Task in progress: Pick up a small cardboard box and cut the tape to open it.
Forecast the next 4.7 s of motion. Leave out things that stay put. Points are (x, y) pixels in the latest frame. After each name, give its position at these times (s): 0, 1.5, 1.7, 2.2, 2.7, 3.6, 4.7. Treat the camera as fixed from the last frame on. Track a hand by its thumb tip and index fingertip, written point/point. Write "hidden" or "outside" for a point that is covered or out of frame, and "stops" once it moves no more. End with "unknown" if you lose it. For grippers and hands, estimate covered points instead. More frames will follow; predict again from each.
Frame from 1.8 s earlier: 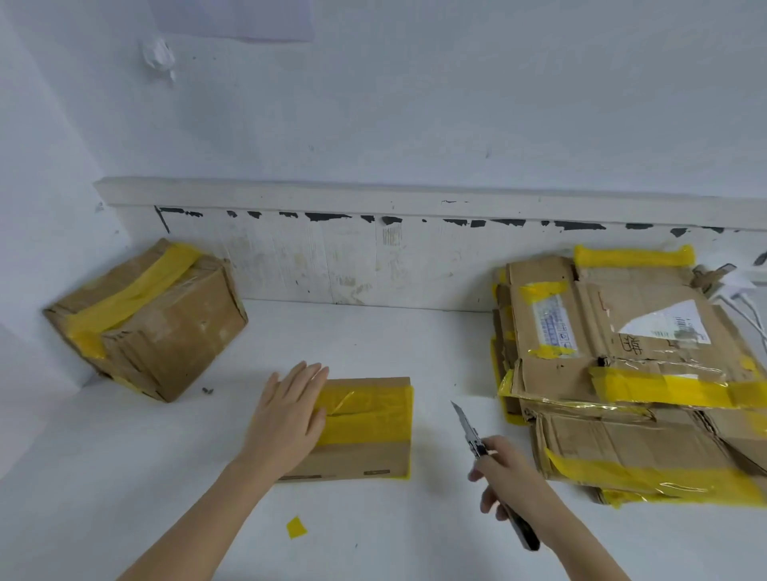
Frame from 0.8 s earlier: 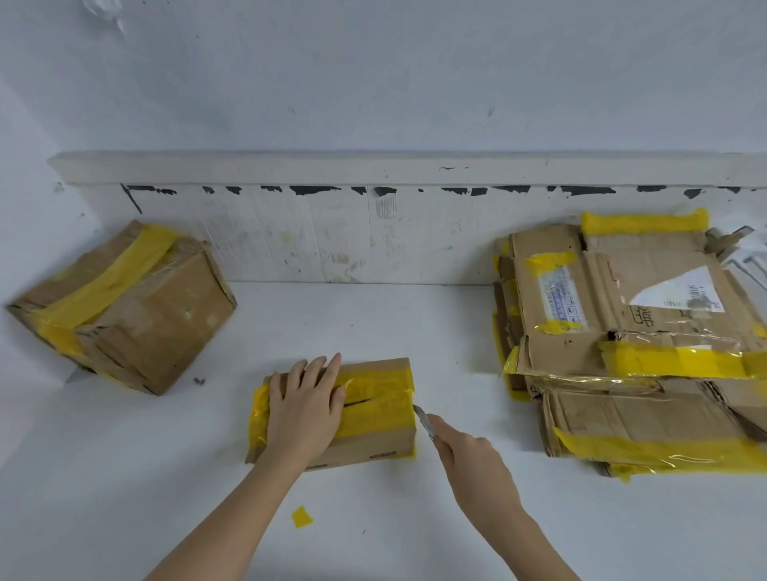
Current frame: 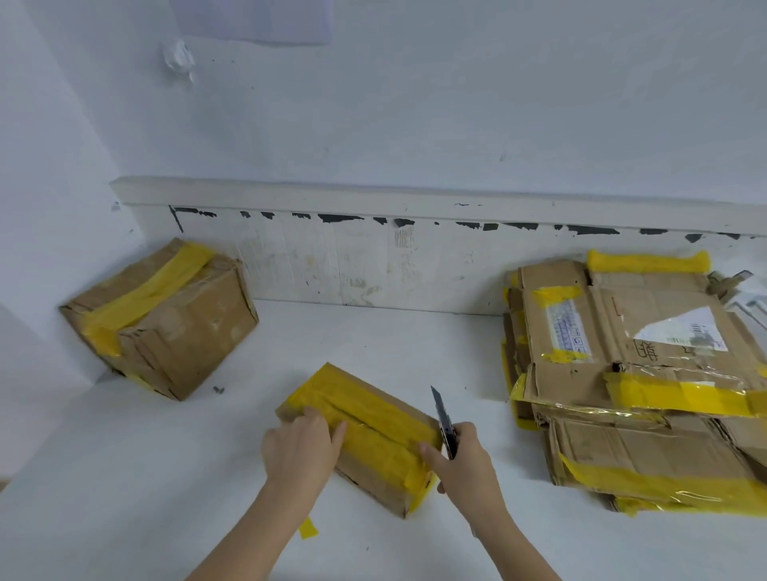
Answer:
small cardboard box with yellow tape: (363, 438) (337, 453) (337, 453) (336, 453) (369, 461) (378, 470) (367, 469)
black and silver utility knife: (449, 437) (446, 436) (443, 446) (457, 484) (466, 461) (477, 482) (477, 482)
left hand: (340, 410)/(311, 407) (357, 416)/(343, 406) (358, 402)/(343, 405) (359, 413)/(341, 413) (368, 420)/(310, 392) (382, 447)/(330, 387) (350, 438)/(332, 411)
right hand: (420, 441)/(444, 436) (440, 429)/(450, 451) (439, 438)/(450, 464) (449, 472)/(470, 503) (470, 481)/(476, 431) (397, 458)/(397, 450) (374, 463)/(391, 392)

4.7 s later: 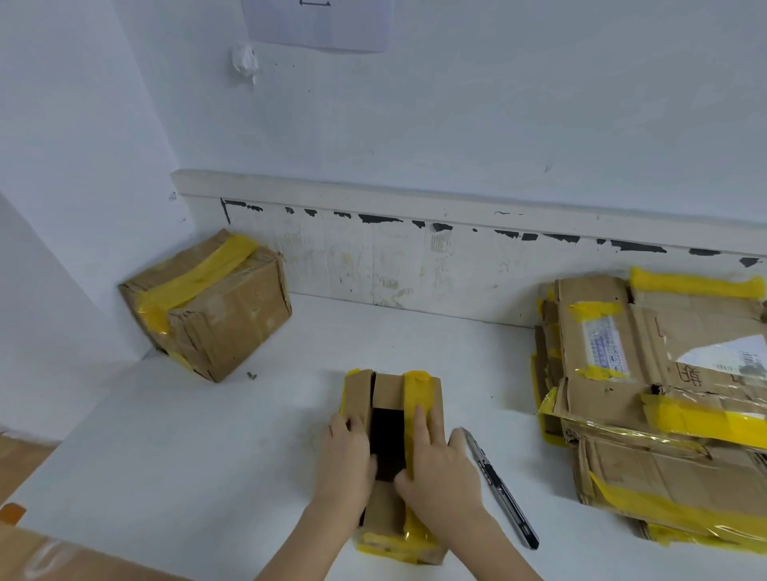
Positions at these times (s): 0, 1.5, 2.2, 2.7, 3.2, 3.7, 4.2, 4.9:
black and silver utility knife: (501, 490) (501, 490) (492, 466) (411, 393) (391, 388) (409, 391) (387, 388) (415, 449)
left hand: (376, 434)/(360, 406) (341, 421)/(362, 421) (361, 442)/(333, 424) (384, 438)/(342, 369) (386, 440)/(348, 374) (387, 440)/(349, 375) (388, 439)/(348, 375) (393, 432)/(352, 375)
right hand: (399, 460)/(420, 392) (424, 470)/(409, 449) (493, 456)/(495, 463) (421, 392)/(396, 354) (396, 386)/(379, 370) (397, 388)/(404, 381) (404, 384)/(380, 357) (441, 453)/(421, 438)

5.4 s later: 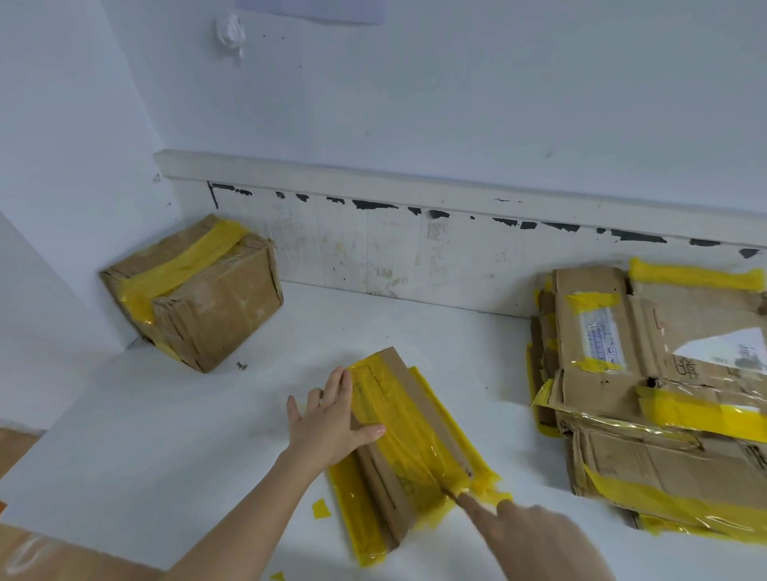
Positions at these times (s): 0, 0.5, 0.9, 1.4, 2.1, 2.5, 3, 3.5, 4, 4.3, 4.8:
small cardboard box with yellow tape: (398, 449) (390, 431) (390, 427) (389, 425) (359, 447) (367, 455) (373, 447) (368, 422) stops
black and silver utility knife: (461, 501) (516, 440) (487, 429) (489, 470) (469, 468) (429, 432) (497, 421) (476, 416) (466, 397) (470, 413) (481, 452)
left hand: (384, 419)/(342, 365) (385, 409)/(379, 379) (390, 387)/(383, 392) (387, 389)/(378, 397) (342, 396)/(313, 394) (359, 443)/(361, 398) (379, 464)/(372, 401) (379, 405)/(355, 390) (374, 399)/(353, 390) (374, 402)/(353, 394) (376, 406)/(354, 397)
right hand: (507, 510)/(455, 486) (517, 440)/(499, 411) (494, 424)/(478, 414) (491, 468)/(472, 439) (445, 464)/(454, 425) (399, 444)/(426, 396) (499, 412)/(483, 410) (477, 411)/(464, 426) (460, 393)/(461, 412) (465, 412)/(471, 433) (478, 453)/(482, 475)

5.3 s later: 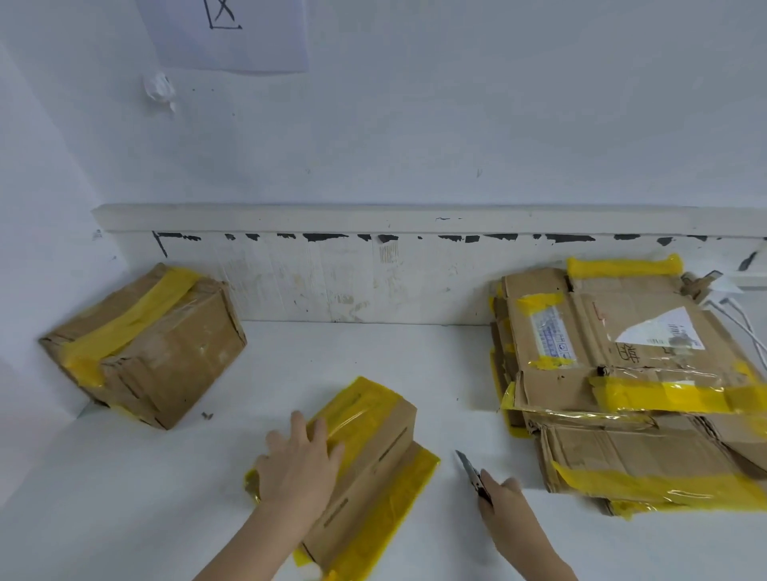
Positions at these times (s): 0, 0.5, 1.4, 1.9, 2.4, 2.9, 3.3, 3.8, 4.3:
small cardboard box with yellow tape: (345, 473) (352, 472) (347, 472) (355, 467) (362, 467) (353, 468) (350, 463) (357, 443) (367, 429)
black and silver utility knife: (482, 489) (462, 471) (473, 498) stops
left hand: (346, 433)/(322, 405) (340, 442)/(310, 443) (324, 443)/(315, 430) (323, 440)/(312, 431) (342, 457)/(307, 410) (318, 529)/(333, 483) (343, 495)/(342, 488) (258, 468)/(237, 472) (247, 381)/(193, 374)
right hand: (479, 486)/(470, 468) (483, 526)/(481, 498) (347, 465)/(375, 394) (385, 438)/(392, 417) (389, 440)/(409, 429) (387, 422)/(366, 358) (345, 380)/(358, 380) (439, 306)/(406, 344) (427, 361)/(415, 356)

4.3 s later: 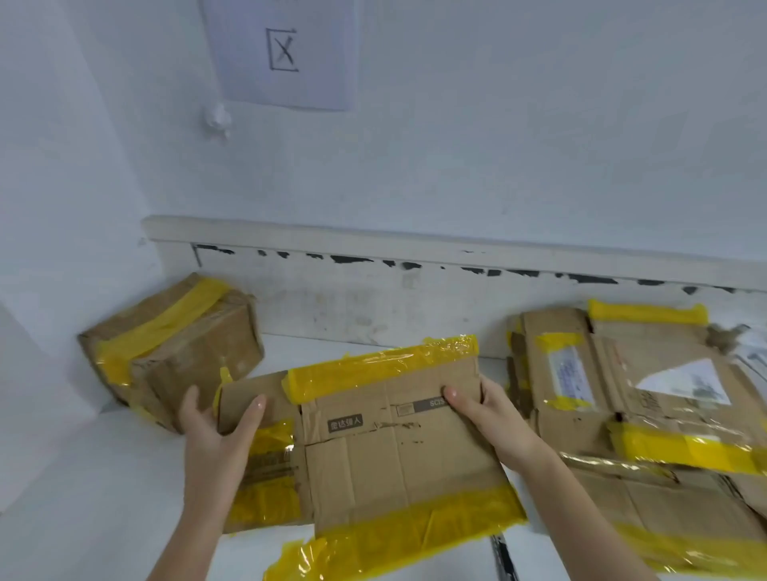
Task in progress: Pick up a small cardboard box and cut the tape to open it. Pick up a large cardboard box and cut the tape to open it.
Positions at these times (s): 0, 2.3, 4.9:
small cardboard box with yellow tape: (378, 453) (543, 332) (589, 355)
black and silver utility knife: (503, 558) hidden (462, 459)
large cardboard box with yellow tape: (174, 349) (174, 349) (345, 446)
left hand: (266, 393)/(214, 382) (341, 347)/(356, 339) (258, 382)/(250, 362)
right hand: (442, 390)/(430, 383) (554, 286)/(540, 280) (449, 473)/(448, 459)

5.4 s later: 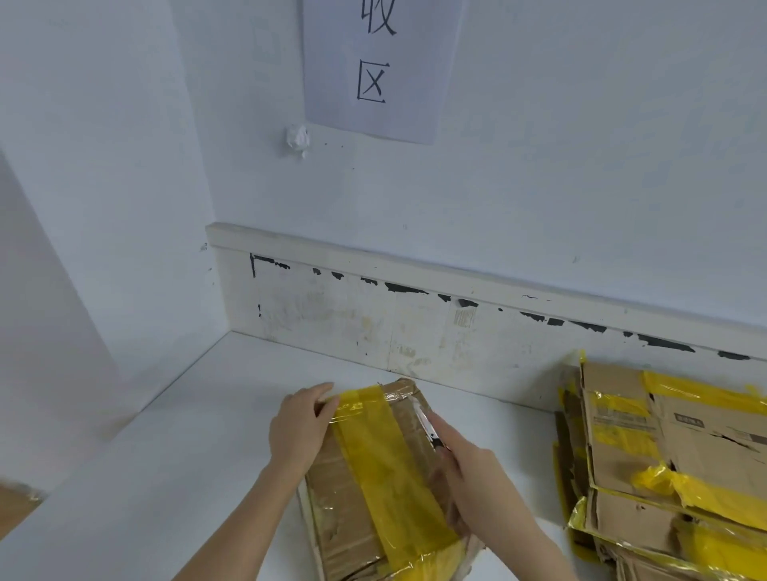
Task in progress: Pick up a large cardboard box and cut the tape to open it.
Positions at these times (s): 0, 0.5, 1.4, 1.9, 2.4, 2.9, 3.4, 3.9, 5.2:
black and silver utility knife: (437, 443) (372, 410) (386, 476) (412, 523) (471, 520) (498, 432) (463, 431) hidden (458, 424)
large cardboard box with yellow tape: (386, 483) (383, 480) (390, 491) (392, 490) (396, 484) (397, 506) (394, 504) (391, 512) (365, 483)
left hand: (337, 393)/(336, 385) (334, 392)/(342, 402) (339, 387)/(338, 400) (339, 388)/(337, 402) (328, 393)/(317, 405) (321, 486)/(324, 425) (374, 408)/(357, 427) (373, 408)/(348, 431) (427, 541)/(389, 540)
right hand: (440, 436)/(414, 396) (398, 422)/(365, 381) (414, 493)/(395, 485) (420, 528)/(412, 538) (500, 528)/(463, 473) (529, 437)/(489, 393) (490, 444)/(465, 413) (527, 515)/(477, 472) (455, 416)/(436, 393)

